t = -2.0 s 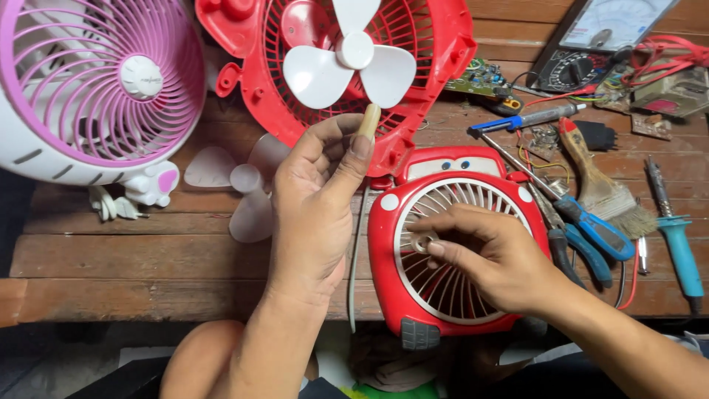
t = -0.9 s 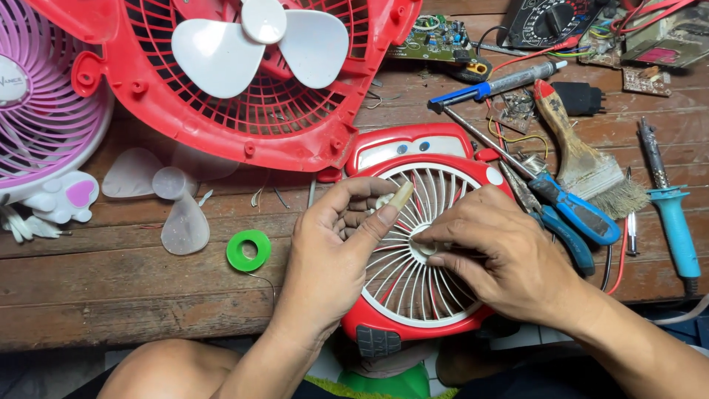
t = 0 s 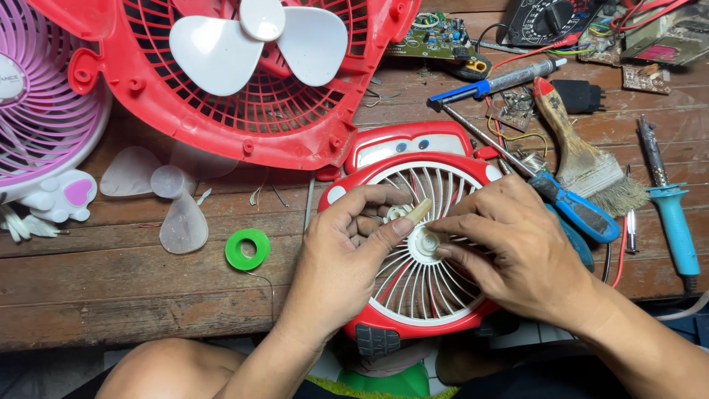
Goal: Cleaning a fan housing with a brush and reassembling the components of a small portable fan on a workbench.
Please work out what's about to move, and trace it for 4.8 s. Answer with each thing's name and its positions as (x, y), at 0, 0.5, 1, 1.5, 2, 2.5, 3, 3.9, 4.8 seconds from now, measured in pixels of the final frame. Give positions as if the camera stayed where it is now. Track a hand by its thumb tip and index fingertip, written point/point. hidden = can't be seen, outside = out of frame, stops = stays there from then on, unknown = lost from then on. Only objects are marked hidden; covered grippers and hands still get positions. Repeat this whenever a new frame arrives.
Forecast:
small white plastic notched hub piece: (399, 213) (399, 217) (399, 215) (401, 215) (409, 224) (433, 248) (437, 251) (435, 242) (426, 245)
left hand: (415, 219)/(412, 203) (416, 219)/(413, 205) (416, 215)/(414, 204) (420, 217)/(414, 206) (423, 235)/(419, 212) (443, 267)/(444, 234) (446, 274)/(443, 235) (413, 276)/(415, 228) (411, 272)/(415, 235)
right hand: (437, 250)/(432, 227) (435, 249)/(421, 234) (429, 252)/(416, 232) (435, 240)/(430, 241) (447, 245)/(448, 219) (451, 259)/(445, 242) (455, 255)/(435, 242) (454, 240)/(438, 231) (436, 249)/(426, 237)

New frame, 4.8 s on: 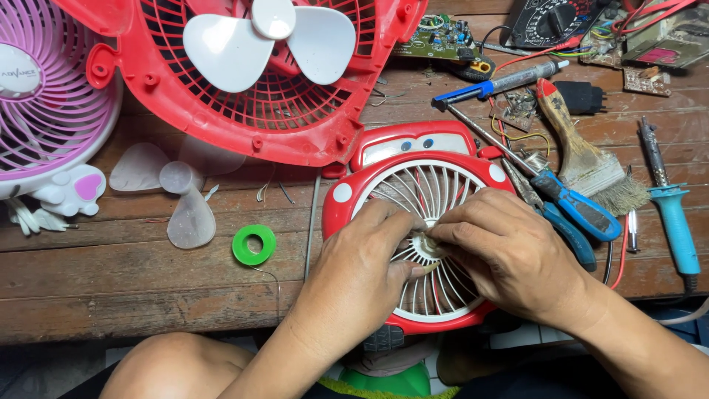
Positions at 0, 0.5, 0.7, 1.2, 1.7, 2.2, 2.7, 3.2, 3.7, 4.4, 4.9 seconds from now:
small white plastic notched hub piece: (431, 242) (432, 241) (433, 241) (436, 239) (435, 240) (433, 241) (402, 209) (398, 209) (399, 210) (406, 211) (410, 212)
left hand: (415, 268)/(419, 231) (412, 268)/(419, 231) (414, 267)/(422, 226) (422, 268)/(422, 226) (440, 255)/(435, 227) (435, 253)/(437, 228) (410, 224)/(406, 201) (410, 224)/(402, 199) (407, 225)/(404, 200) (415, 220)/(416, 204) (406, 204)/(418, 206)
right hand: (441, 245)/(430, 233) (443, 249)/(432, 230) (446, 253)/(437, 225) (462, 247)/(454, 208) (467, 252)/(459, 217) (464, 256)/(457, 221) (457, 247)/(453, 223) (439, 244)/(440, 227) (441, 239)/(445, 231) (442, 250)/(439, 219) (445, 247)/(443, 221)

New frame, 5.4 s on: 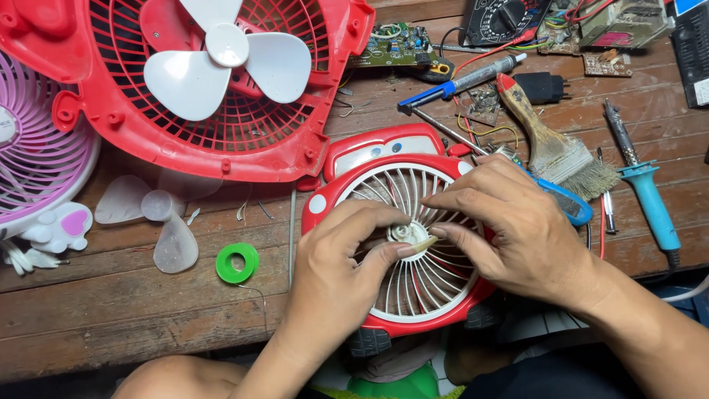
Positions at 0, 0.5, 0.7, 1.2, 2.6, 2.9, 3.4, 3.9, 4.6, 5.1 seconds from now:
small white plastic ring: (415, 236) hidden hidden hidden hidden hidden (414, 232) (404, 227) (395, 230) (402, 213)
small white plastic notched hub piece: (399, 232) (410, 238) (412, 239) (416, 241) (384, 227) (385, 229) (379, 216) (389, 223) stops
left hand: (405, 241)/(404, 220) (417, 247)/(411, 231) (419, 250)/(412, 233) (422, 258)/(409, 234) (403, 241)/(385, 216) (403, 244)/(386, 219) (380, 214)/(379, 203) (370, 208)/(392, 206) (380, 215)/(395, 210) (382, 213)/(391, 203)
right hand: (434, 224)/(424, 200) (438, 226)/(430, 219) (435, 230)/(428, 221) (438, 233)/(430, 224) (414, 247)/(426, 231) (409, 246)/(419, 233) (420, 243)/(418, 219) (415, 241)/(411, 221) (402, 241)/(397, 222) (410, 223)/(408, 203)

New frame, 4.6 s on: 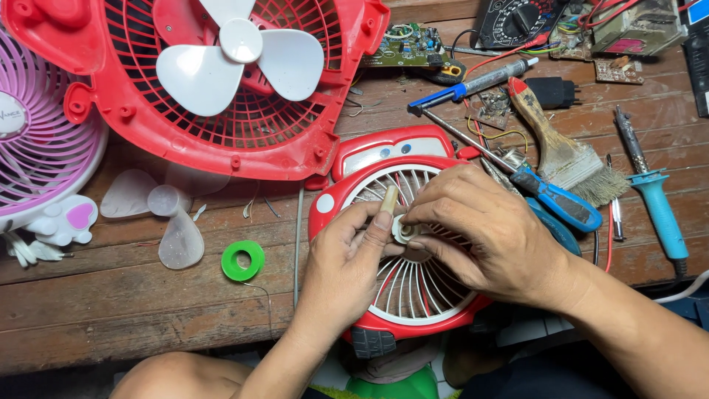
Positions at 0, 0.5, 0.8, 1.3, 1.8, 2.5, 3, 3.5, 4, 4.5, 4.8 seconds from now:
small white plastic ring: (405, 229) (414, 212) (431, 210) (414, 212) (416, 196) (413, 203) (410, 208) (426, 198) (434, 203) (422, 217) (425, 218)
small white plastic notched hub piece: (398, 227) (400, 223) (391, 218) (383, 216) (379, 213) (369, 212) (375, 213) stops
left hand: (390, 215)/(403, 210) (391, 213)/(400, 203) (391, 216)/(390, 206) (377, 210)/(380, 199) (373, 207)/(372, 198) (360, 201)/(376, 190) (367, 208)/(367, 201) (369, 206)/(369, 197) (374, 207)/(374, 201) (369, 204)/(378, 215) (374, 203)/(378, 217)
right hand: (412, 241)/(408, 222) (422, 223)/(420, 203) (431, 221)/(426, 192) (416, 222)/(409, 192) (421, 197)/(417, 187) (408, 214)/(411, 185) (404, 220)/(410, 194) (427, 203)/(419, 186) (428, 214)/(420, 192) (420, 223)/(418, 206) (419, 225)/(419, 206)

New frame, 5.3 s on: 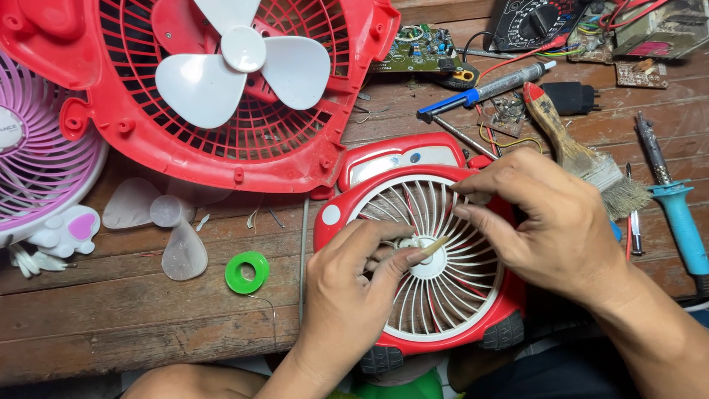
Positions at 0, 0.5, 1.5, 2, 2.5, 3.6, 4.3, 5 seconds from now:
small white plastic ring: (476, 196) (515, 177) (541, 194) (537, 198) (534, 200) (521, 205) (420, 261) (421, 260)
small white plastic notched hub piece: (408, 245) hidden hidden (408, 244) (404, 243) (400, 232) stops
left hand: (414, 249)/(410, 238) (403, 235)/(402, 233) (404, 233)/(401, 228) (405, 234)/(403, 227) (398, 232)/(400, 225) (390, 227)/(389, 214) (387, 224)/(387, 213) (393, 223)/(393, 215)
right hand: (458, 208)/(464, 188) (505, 184)/(511, 164) (532, 204)/(537, 173) (537, 210)/(534, 179) (534, 211)/(528, 184) (515, 212)/(520, 196) (426, 269)/(417, 255) (416, 268)/(423, 255)

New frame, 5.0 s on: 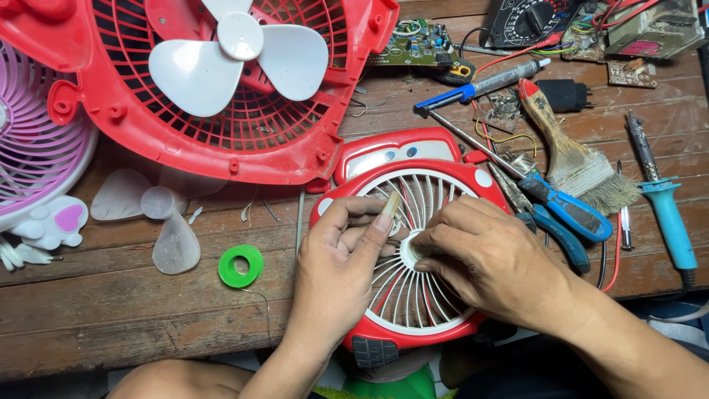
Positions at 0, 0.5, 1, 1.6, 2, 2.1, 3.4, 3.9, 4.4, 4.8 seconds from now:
small white plastic notched hub piece: (395, 225) (399, 229) (400, 227) (398, 231) (409, 236) (416, 241) (432, 236) (424, 254) stops
left hand: (391, 216)/(391, 208) (395, 220)/(396, 210) (395, 219)/(396, 214) (378, 212)/(400, 214) (387, 218)/(407, 220) (395, 228)/(415, 220) (388, 221)/(395, 212) (385, 219)/(392, 210) (387, 219)/(394, 212) (380, 217)/(387, 208)
right hand: (413, 261)/(420, 248) (421, 267)/(422, 239) (429, 254)/(423, 244) (416, 264)/(449, 240) (430, 244)/(425, 223) (426, 249)/(417, 232) (442, 240)/(433, 228) (426, 256)/(421, 248) (423, 263)/(420, 243) (424, 268)/(415, 237)

